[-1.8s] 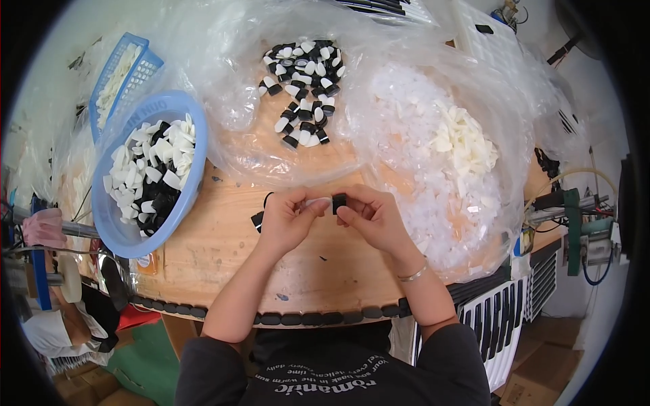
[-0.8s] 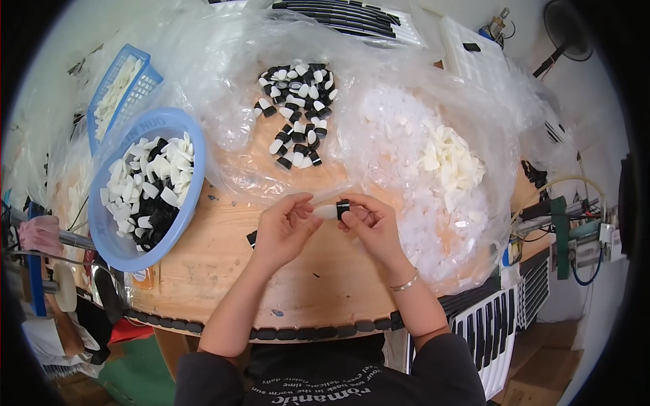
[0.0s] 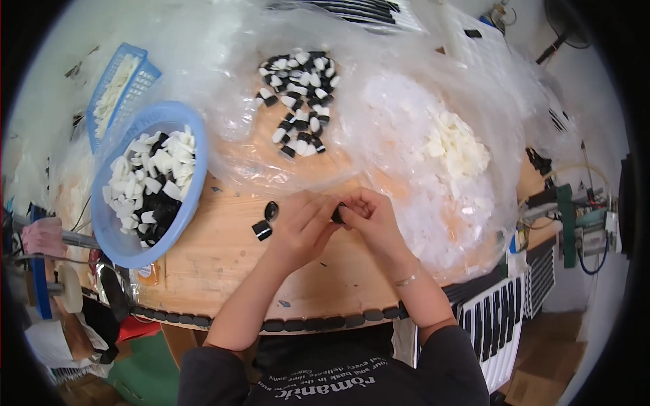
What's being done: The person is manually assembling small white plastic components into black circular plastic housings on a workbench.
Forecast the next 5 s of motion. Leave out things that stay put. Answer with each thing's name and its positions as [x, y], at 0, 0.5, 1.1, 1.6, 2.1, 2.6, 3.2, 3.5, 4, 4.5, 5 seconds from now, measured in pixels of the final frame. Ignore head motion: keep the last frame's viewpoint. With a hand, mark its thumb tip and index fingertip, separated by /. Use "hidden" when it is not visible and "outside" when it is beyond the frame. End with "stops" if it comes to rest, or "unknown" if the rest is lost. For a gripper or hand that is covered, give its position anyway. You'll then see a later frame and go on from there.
black oval housing: [338, 213] [363, 216] [347, 213] [334, 210] [323, 210] [311, 192] [339, 213] [344, 203] [358, 191] [302, 173] [302, 173]
white plastic tip: hidden hidden hidden hidden hidden hidden [328, 216] [331, 203] [344, 197] [292, 165] [292, 165]
left hand: [338, 224]/[339, 204] [356, 228]/[353, 201] [344, 225]/[346, 204] [336, 220]/[339, 192] [331, 224]/[334, 198] [316, 209]/[320, 181] [340, 230]/[346, 204] [328, 205]/[327, 200] [300, 193]/[295, 185] [267, 189]/[257, 182] [282, 222]/[278, 210]
right hand: [341, 213]/[338, 203] [365, 206]/[370, 204] [348, 210]/[354, 206] [353, 206]/[356, 194] [336, 215]/[336, 206] [361, 209]/[361, 198] [345, 212]/[339, 207] [350, 208]/[346, 192] [359, 199]/[361, 185] [430, 183]/[431, 175] [424, 179]/[422, 173]

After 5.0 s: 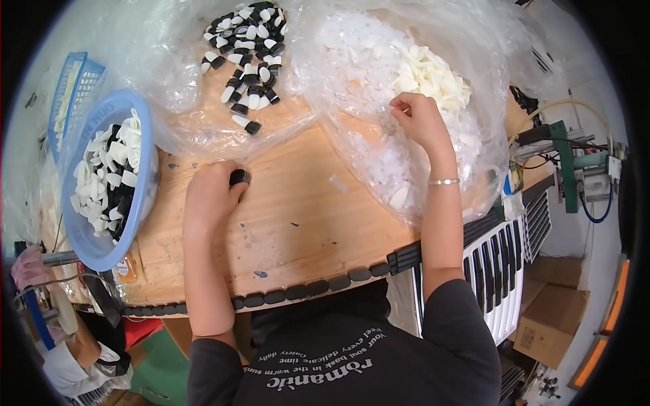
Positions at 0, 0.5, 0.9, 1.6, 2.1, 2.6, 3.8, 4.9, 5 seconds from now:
black oval housing: [239, 178] [274, 179] [270, 169] [266, 161] [278, 166] [283, 161] [307, 148] [299, 161] [299, 161]
black housing with silver band: hidden hidden hidden [247, 184] hidden hidden [225, 198] stops
left hand: [241, 185]/[235, 172] [278, 189]/[270, 177] [276, 182]/[272, 169] [274, 174]/[272, 155] [279, 176]/[278, 160] [283, 172]/[282, 152] [287, 167]/[284, 164] [294, 173]/[293, 165] [293, 172]/[293, 163]
right hand: [394, 113]/[391, 106] [395, 112]/[396, 105] [339, 173]/[338, 160] [349, 189]/[350, 180] [432, 133]/[437, 128] [317, 158]/[308, 150] [311, 155]/[308, 139] [304, 170]/[311, 156] [303, 171]/[308, 156]

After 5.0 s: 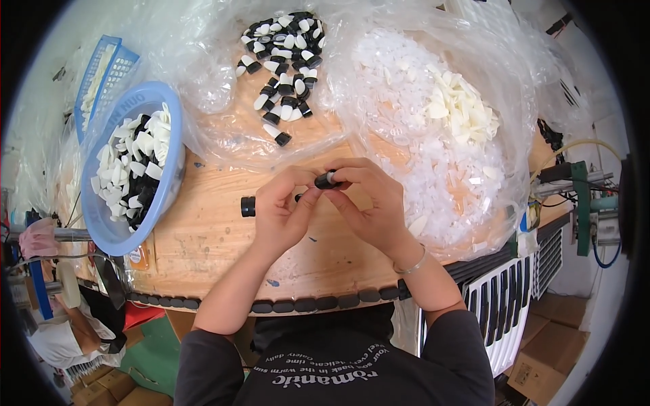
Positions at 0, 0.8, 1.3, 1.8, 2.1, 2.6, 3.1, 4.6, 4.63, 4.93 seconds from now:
left hand: [318, 190]/[319, 182] [319, 195]/[320, 174] [315, 194]/[318, 175] [314, 191]/[318, 173] [314, 192]/[318, 174] [314, 193]/[319, 174] [314, 195]/[316, 175] [315, 196]/[316, 188] [315, 196]/[316, 189] [310, 191]/[306, 189]
right hand: [329, 191]/[335, 178] [331, 196]/[334, 181] [329, 197]/[332, 184] [331, 192]/[335, 180] [331, 198]/[333, 189] [336, 195]/[336, 186] [336, 191]/[339, 188] [335, 201]/[332, 193] stops

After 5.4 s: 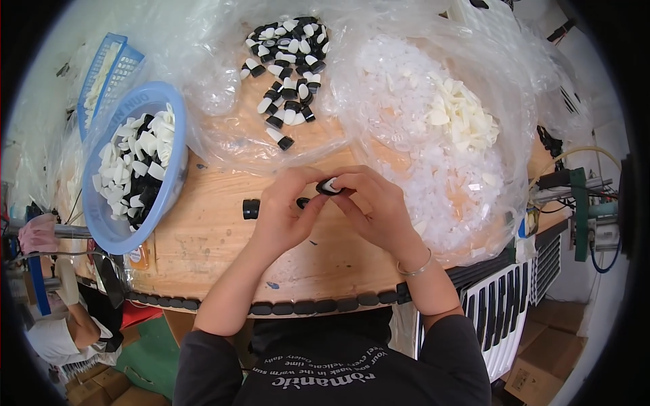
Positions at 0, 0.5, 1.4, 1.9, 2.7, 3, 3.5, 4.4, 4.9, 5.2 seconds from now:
black oval housing: [329, 187] [333, 185] [332, 195] [330, 200] [329, 199] [326, 202] [330, 187] [302, 173] [320, 193] [324, 196]
white plastic tip: [332, 185] [321, 190] [319, 200] [314, 203] [312, 201] [308, 205] [302, 194] [290, 176] hidden hidden
small translucent plastic insert: hidden hidden hidden hidden hidden hidden hidden [405, 158] [335, 192] [332, 194]
left hand: [323, 197]/[324, 177] [321, 196]/[320, 187] [320, 203]/[321, 200] [317, 207]/[320, 199] [316, 204]/[320, 194] [308, 207]/[317, 196] [324, 199]/[322, 175] [306, 183]/[295, 155] [317, 199]/[310, 176] [321, 201]/[314, 180]
right hand: [337, 195]/[338, 187] [334, 200]/[340, 187] [335, 207]/[336, 191] [332, 211]/[342, 201] [329, 210]/[334, 199] [328, 215]/[334, 204] [327, 200]/[335, 190] [402, 153]/[404, 149] [341, 193]/[351, 192] [331, 197]/[342, 197]

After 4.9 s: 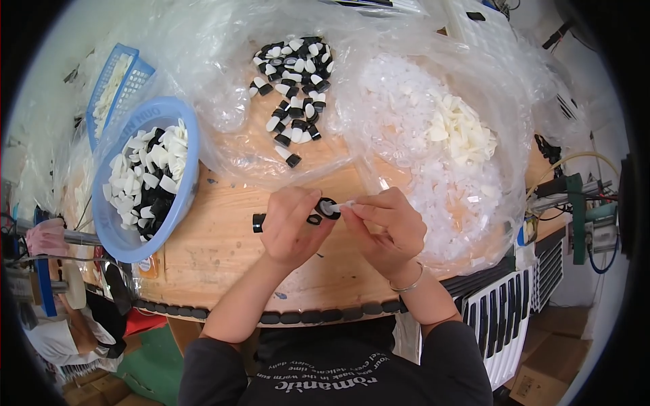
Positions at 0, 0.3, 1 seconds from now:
right hand: [346, 208]/[356, 207] [337, 212]/[348, 212] [338, 222]/[342, 220]

